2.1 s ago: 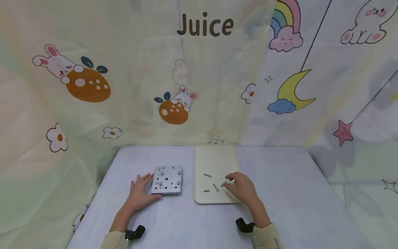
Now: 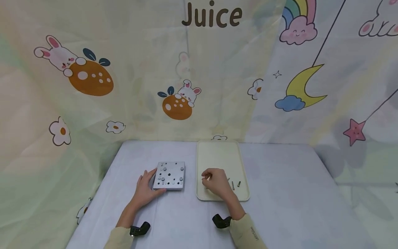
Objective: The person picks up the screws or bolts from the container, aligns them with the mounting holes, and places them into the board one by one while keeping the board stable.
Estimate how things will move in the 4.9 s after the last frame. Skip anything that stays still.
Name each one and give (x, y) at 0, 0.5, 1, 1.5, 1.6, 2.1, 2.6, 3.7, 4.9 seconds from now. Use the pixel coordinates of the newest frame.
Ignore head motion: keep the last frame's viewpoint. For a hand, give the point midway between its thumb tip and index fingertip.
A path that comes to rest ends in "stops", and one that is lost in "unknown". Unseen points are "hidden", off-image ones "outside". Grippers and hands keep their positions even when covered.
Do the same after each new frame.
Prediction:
small silver screw: (203, 179) (182, 180) (178, 181) stops
small silver screw: (209, 188) (209, 188) (209, 188) (209, 188) (209, 188) (209, 188) (209, 188) (210, 187) (187, 172)
right hand: (204, 180) (183, 181) (180, 181) (178, 182) (177, 182) (190, 179) (212, 182) (213, 189) (188, 174)

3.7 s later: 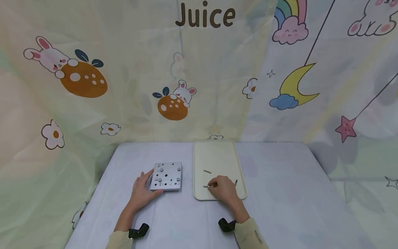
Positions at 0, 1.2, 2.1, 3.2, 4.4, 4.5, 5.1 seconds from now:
small silver screw: (206, 186) (184, 173) (171, 178) stops
right hand: (210, 189) (185, 174) (170, 178) (185, 173) (177, 174) (183, 172) (209, 170)

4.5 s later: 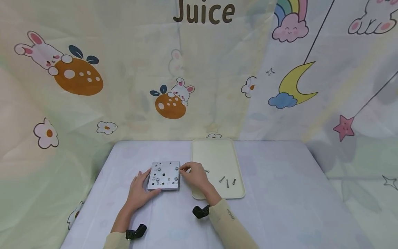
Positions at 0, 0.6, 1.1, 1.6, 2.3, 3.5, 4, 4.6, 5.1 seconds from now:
small silver screw: (207, 171) (207, 171) (206, 171) (206, 170) (197, 166) (162, 176) (161, 179) (161, 181) (163, 183)
right hand: (181, 172) (208, 169) (209, 172) (211, 173) (198, 167) (162, 177) (161, 180) (161, 181) (173, 175)

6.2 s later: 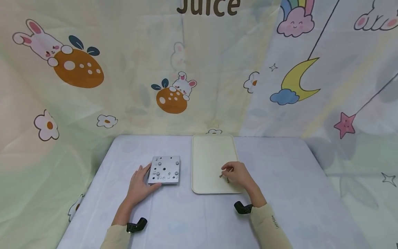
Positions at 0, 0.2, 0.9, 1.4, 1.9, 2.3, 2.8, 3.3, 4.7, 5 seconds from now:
small silver screw: (222, 175) (222, 175) (220, 176) (214, 176) (193, 173) (173, 172) (155, 173) (152, 176) stops
right hand: (223, 173) (224, 175) (221, 177) (216, 177) (195, 174) (175, 174) (156, 173) (152, 175) (197, 173) (218, 173)

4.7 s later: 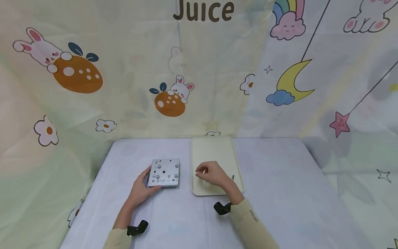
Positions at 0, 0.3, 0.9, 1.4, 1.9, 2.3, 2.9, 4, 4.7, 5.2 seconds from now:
small dark screw: (233, 177) hidden hidden hidden (233, 178) (233, 178) (210, 170) (153, 169) stops
right hand: (197, 174) (217, 174) (230, 182) (229, 182) (234, 181) (233, 181) (211, 172) (153, 168) stops

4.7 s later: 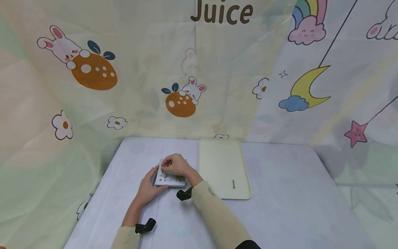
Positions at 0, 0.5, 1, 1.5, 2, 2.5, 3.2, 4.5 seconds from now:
small silver screw: (234, 184) (234, 184) (234, 184) (234, 184) (234, 184) (235, 183) (234, 185) (230, 176)
right hand: (162, 169) (162, 170) (167, 166) (204, 167) (235, 176) (237, 185) (235, 189) (230, 178)

